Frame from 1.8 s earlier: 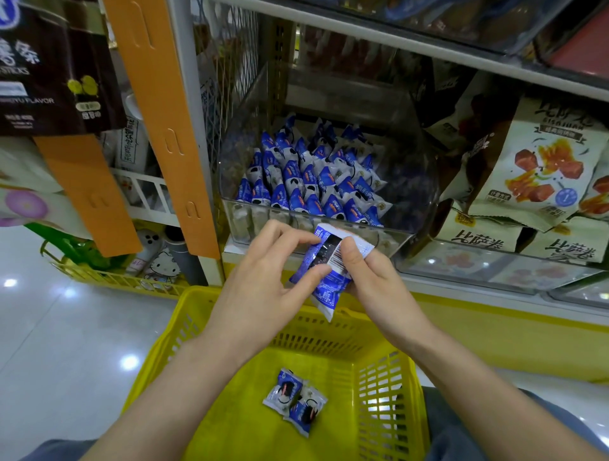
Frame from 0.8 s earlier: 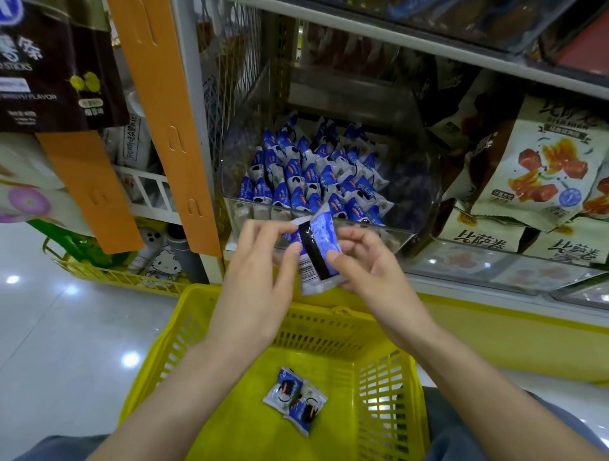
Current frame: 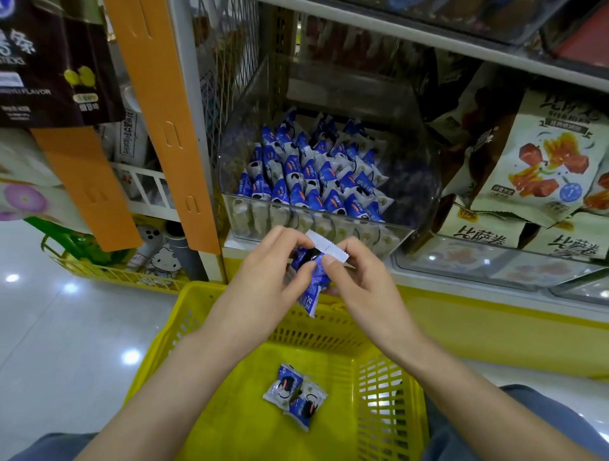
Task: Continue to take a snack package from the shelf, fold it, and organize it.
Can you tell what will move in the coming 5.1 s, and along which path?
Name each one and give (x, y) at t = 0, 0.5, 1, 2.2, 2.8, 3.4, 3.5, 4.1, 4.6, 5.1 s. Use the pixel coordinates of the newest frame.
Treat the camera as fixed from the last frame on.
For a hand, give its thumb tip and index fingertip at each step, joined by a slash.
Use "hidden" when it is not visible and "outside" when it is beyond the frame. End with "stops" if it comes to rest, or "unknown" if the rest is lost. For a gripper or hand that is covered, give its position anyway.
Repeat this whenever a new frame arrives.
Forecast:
blue and white cookie packet: (313, 269) (318, 268) (303, 254) (316, 115) (295, 120) stops
blue and white cookie packet: hidden hidden hidden hidden hidden hidden hidden (294, 163) (302, 274) (317, 237)
left hand: (317, 260)/(318, 245) (309, 267)/(317, 229) (311, 232)/(311, 217) (282, 199)/(278, 213) (281, 197)/(281, 209) (282, 197)/(283, 210) (281, 197)/(282, 211) (275, 177)/(264, 161) (300, 233)/(308, 250) (317, 255)/(310, 241)
right hand: (320, 254)/(319, 263) (321, 252)/(323, 258) (295, 279)/(304, 222) (321, 119)/(327, 115) (304, 123)/(303, 133) (308, 118)/(313, 122) (309, 109)/(313, 116) (316, 132)/(311, 137) (307, 245)/(310, 249) (342, 230)/(343, 231)

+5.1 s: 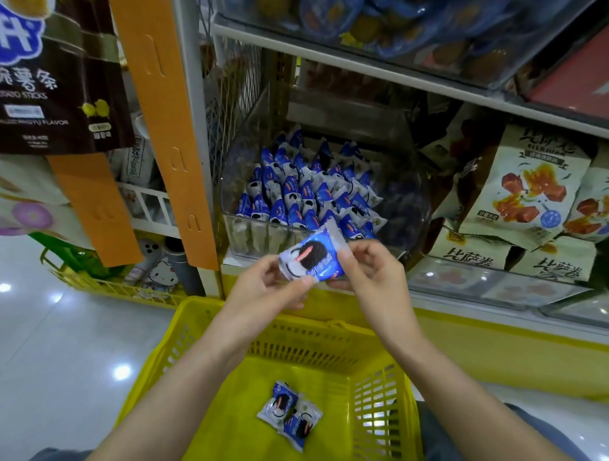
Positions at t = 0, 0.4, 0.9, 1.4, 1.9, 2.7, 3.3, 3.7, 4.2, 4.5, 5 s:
blue and white cookie packet: (313, 257) (301, 285) (298, 307) (300, 314) (296, 260) (316, 258) (308, 265) (304, 286) (299, 290) (296, 292) (305, 282)
left hand: (312, 274)/(307, 260) (278, 248)/(287, 264) (296, 261)/(300, 278) (305, 272)/(305, 291) (285, 245)/(311, 262) (319, 283)/(308, 246) (311, 269)/(302, 246) (298, 278)/(303, 267) (292, 269)/(287, 276) (285, 261)/(279, 278) (289, 280)/(296, 252)
right hand: (337, 250)/(337, 251) (295, 300)/(304, 265) (309, 267)/(301, 282) (304, 283)/(306, 284) (310, 282)/(309, 278) (325, 257)/(321, 254) (311, 271)/(306, 259) (304, 279)/(306, 283) (298, 282)/(299, 279) (285, 294)/(288, 273) (300, 279)/(300, 266)

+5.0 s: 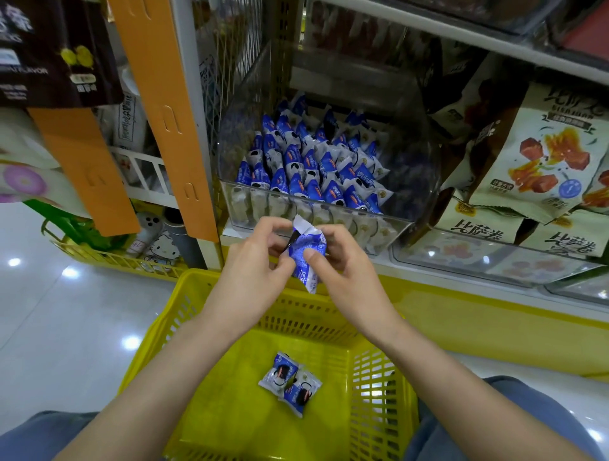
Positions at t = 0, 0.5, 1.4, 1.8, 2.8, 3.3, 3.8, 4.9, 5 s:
blue and white cookie packet: (305, 253) (308, 250) (301, 214) (342, 84) hidden hidden hidden hidden hidden
blue and white cookie packet: hidden hidden hidden hidden hidden (331, 96) (291, 186) (303, 237) (302, 240)
left hand: (289, 251)/(297, 222) (307, 250)/(309, 224) (276, 174)/(289, 170) (285, 190)/(279, 198) (280, 185)/(278, 202) (281, 188)/(279, 204) (281, 175)/(282, 173) (287, 217)/(294, 219) (288, 220)/(293, 226)
right hand: (301, 249)/(301, 235) (299, 251)/(304, 228) (319, 229)/(314, 220) (344, 95)/(343, 102) (335, 94)/(339, 100) (337, 85)/(341, 86) (303, 164)/(305, 160) (313, 263)/(315, 243) (307, 270)/(314, 240)

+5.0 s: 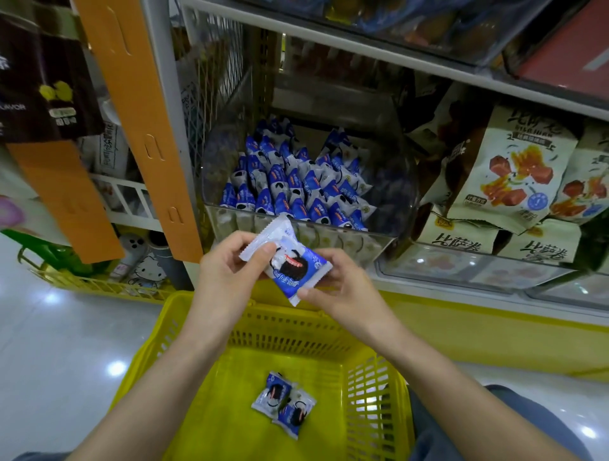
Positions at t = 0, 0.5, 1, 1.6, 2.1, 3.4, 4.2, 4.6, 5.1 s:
blue and white cookie packet: (288, 260) (288, 303) (303, 288) (288, 258) (302, 262) (293, 287) (298, 274) (284, 268) (308, 200)
left hand: (273, 241)/(279, 247) (295, 266)/(292, 285) (290, 265)/(289, 267) (281, 248)/(290, 236) (291, 257)/(286, 239) (285, 263)/(293, 254) (309, 268)/(308, 251) (270, 240)/(289, 248) (261, 196)/(266, 188)
right hand: (294, 289)/(301, 259) (296, 270)/(295, 277) (312, 257)/(311, 265) (306, 261)/(312, 261) (311, 260)/(299, 252) (288, 278)/(293, 256) (290, 281)/(309, 242) (280, 287)/(287, 250) (320, 207)/(321, 192)

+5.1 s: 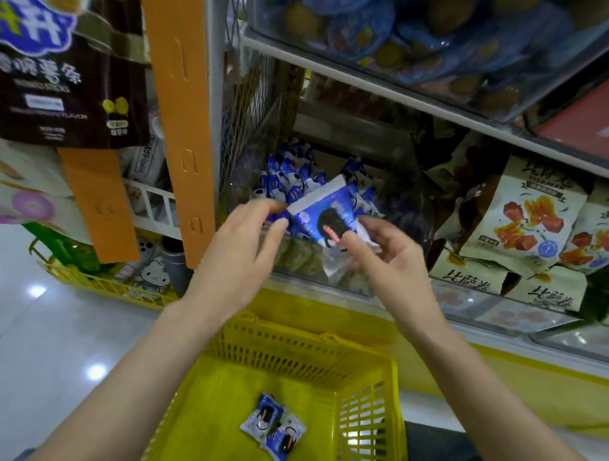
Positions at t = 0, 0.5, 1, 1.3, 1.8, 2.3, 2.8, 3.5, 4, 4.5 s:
blue and white cookie packet: (330, 225) (336, 143) hidden hidden hidden hidden hidden hidden hidden hidden
blue and white cookie packet: hidden hidden hidden hidden hidden (326, 155) (325, 289) (309, 296) (297, 283) (319, 289)
left hand: (286, 217)/(290, 210) (288, 231)/(283, 239) (286, 229)/(281, 242) (286, 228)/(281, 241) (286, 228)/(282, 241) (280, 215)/(288, 198) (325, 283)/(332, 266) (286, 259)/(292, 265) (304, 277)/(312, 259) (329, 301)/(317, 270)
right hand: (342, 234)/(342, 218) (336, 145)/(348, 140) (326, 162)/(326, 160) (348, 154)/(352, 159) (346, 165)/(349, 163) (337, 138)/(337, 137) (339, 255)/(332, 272) (304, 301)/(307, 290) (300, 313)/(303, 265) (328, 288)/(324, 290)

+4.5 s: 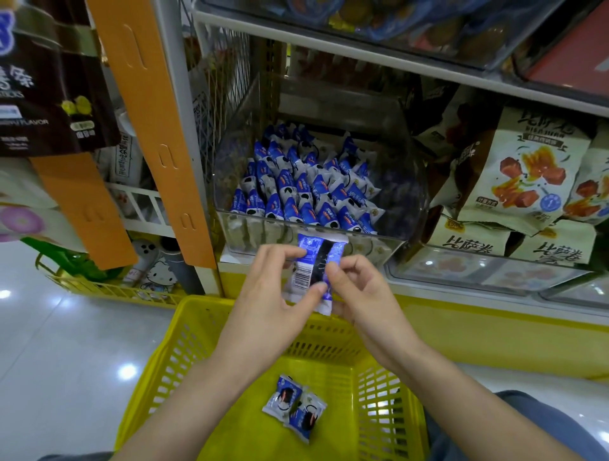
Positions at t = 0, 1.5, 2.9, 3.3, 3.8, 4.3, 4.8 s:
blue and white cookie packet: (316, 271) (313, 272) (329, 125) hidden hidden hidden hidden
blue and white cookie packet: hidden hidden hidden hidden hidden (325, 122) (285, 202)
left hand: (327, 282)/(311, 253) (321, 269)/(324, 259) (282, 213)/(277, 228) (282, 212)/(279, 225) (283, 212)/(279, 225) (284, 214)/(281, 224) (281, 224)/(271, 197)
right hand: (324, 269)/(322, 272) (309, 278)/(326, 240) (329, 133)/(338, 122) (332, 138)/(330, 138) (349, 135)/(352, 138) (332, 107)/(333, 106) (304, 198)/(297, 185)

